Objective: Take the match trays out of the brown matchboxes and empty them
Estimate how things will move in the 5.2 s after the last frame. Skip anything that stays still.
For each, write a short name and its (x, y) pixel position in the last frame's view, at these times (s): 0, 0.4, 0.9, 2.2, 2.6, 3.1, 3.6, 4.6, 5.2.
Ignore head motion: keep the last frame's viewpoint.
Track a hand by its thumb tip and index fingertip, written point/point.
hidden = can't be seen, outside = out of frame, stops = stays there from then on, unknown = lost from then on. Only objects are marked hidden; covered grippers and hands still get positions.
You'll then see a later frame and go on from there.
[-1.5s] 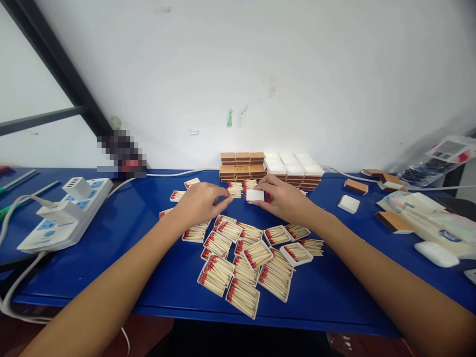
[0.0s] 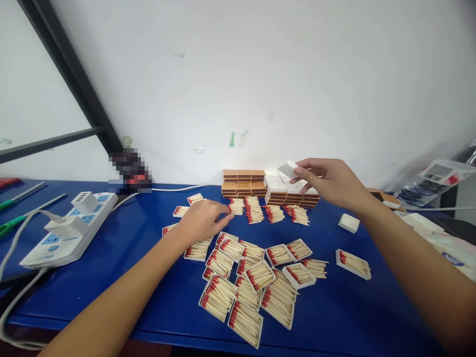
white match tray: (289, 172) (273, 170) stops
white match tray: (280, 255) (280, 255) (280, 255) (275, 236) (276, 233) (276, 228) stops
right hand: (291, 169)/(288, 176) (276, 170)/(274, 172) (274, 172)/(270, 174) (275, 227)/(274, 226) (275, 234)/(278, 236) (276, 228)/(274, 224) (274, 224)/(280, 229) (278, 248)/(284, 253) (279, 224)/(286, 231)

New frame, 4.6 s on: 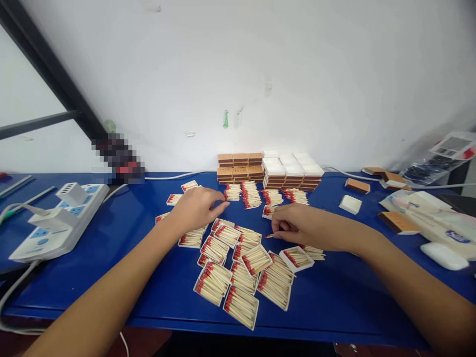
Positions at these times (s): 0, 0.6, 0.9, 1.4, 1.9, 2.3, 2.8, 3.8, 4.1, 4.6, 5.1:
white match tray: (269, 212) (269, 212) (269, 212) (270, 213) (272, 213) (278, 213) (279, 205) (282, 202) (285, 223) (283, 215) (282, 217)
right hand: (275, 233)/(281, 238) (276, 209)/(283, 215) (279, 210)/(285, 215) (275, 208)/(283, 214) (268, 214)/(275, 210) (278, 220)/(276, 212) (283, 205)/(278, 200) (282, 209)/(281, 201) (286, 225)/(287, 223) (282, 219)/(281, 215) (281, 223)/(281, 218)

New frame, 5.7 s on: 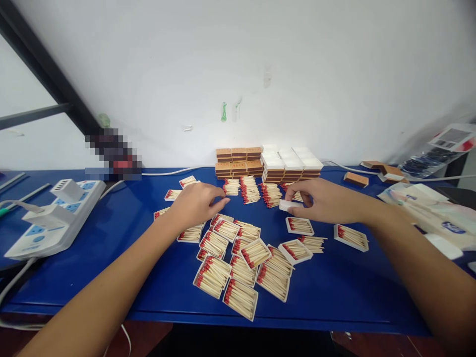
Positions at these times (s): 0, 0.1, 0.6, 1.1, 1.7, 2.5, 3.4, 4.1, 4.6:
white match tray: (290, 206) (290, 207) (290, 208) (285, 213) (285, 200) (273, 140) (288, 148) stops
white match tray: (300, 226) (300, 226) (300, 226) (300, 226) (300, 226) (300, 226) (300, 226) (297, 221) (304, 210)
right hand: (289, 209)/(291, 206) (289, 210)/(289, 206) (288, 212)/(288, 206) (285, 217)/(284, 212) (282, 210)/(281, 200) (274, 141)/(271, 146) (287, 147)/(285, 151) (297, 228)/(301, 221) (302, 215)/(296, 208)

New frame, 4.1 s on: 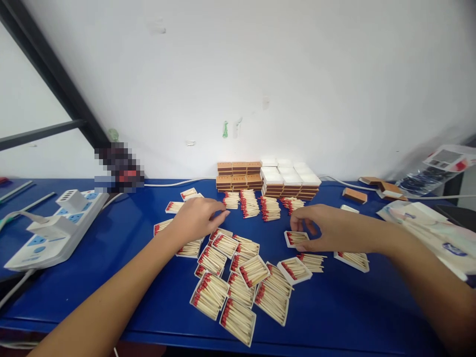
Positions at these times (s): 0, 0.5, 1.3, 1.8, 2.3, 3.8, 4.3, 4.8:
white match tray: (297, 239) (304, 227) (305, 223) (304, 217) (305, 228) stops
right hand: (298, 245)/(302, 238) (302, 232)/(297, 224) (306, 230)/(294, 224) (303, 222)/(291, 215) (299, 212)/(299, 211) (304, 238)/(304, 233) (305, 239)/(303, 227) (302, 237)/(306, 227)

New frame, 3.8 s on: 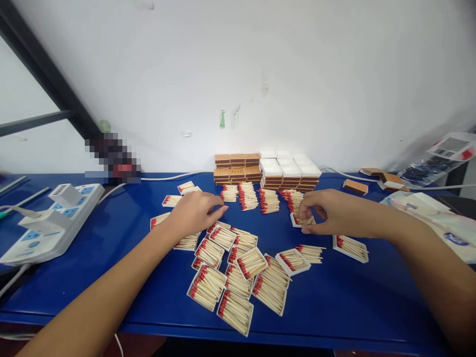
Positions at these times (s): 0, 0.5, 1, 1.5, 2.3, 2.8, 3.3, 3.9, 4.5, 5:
right hand: (302, 229)/(302, 224) (303, 230)/(300, 218) (299, 228)/(304, 218) (298, 230)/(304, 223) (299, 214)/(306, 213) (310, 216)/(302, 215) (300, 217)/(304, 220) (296, 194)/(301, 195) (304, 196)/(306, 197) (297, 199)/(302, 202)

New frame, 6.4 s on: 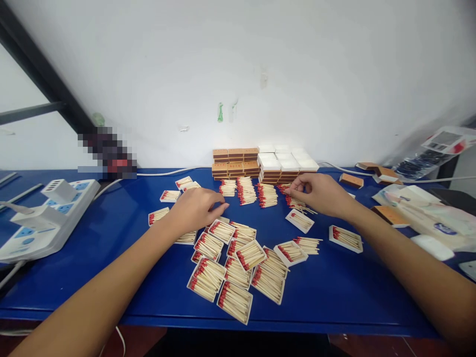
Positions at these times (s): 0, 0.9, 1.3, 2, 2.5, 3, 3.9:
right hand: (284, 190)/(295, 194) (292, 187)/(299, 190) (300, 204)/(312, 203) (302, 198)/(310, 199) (299, 189)/(302, 191) (301, 215)/(313, 217) (298, 189)/(302, 193)

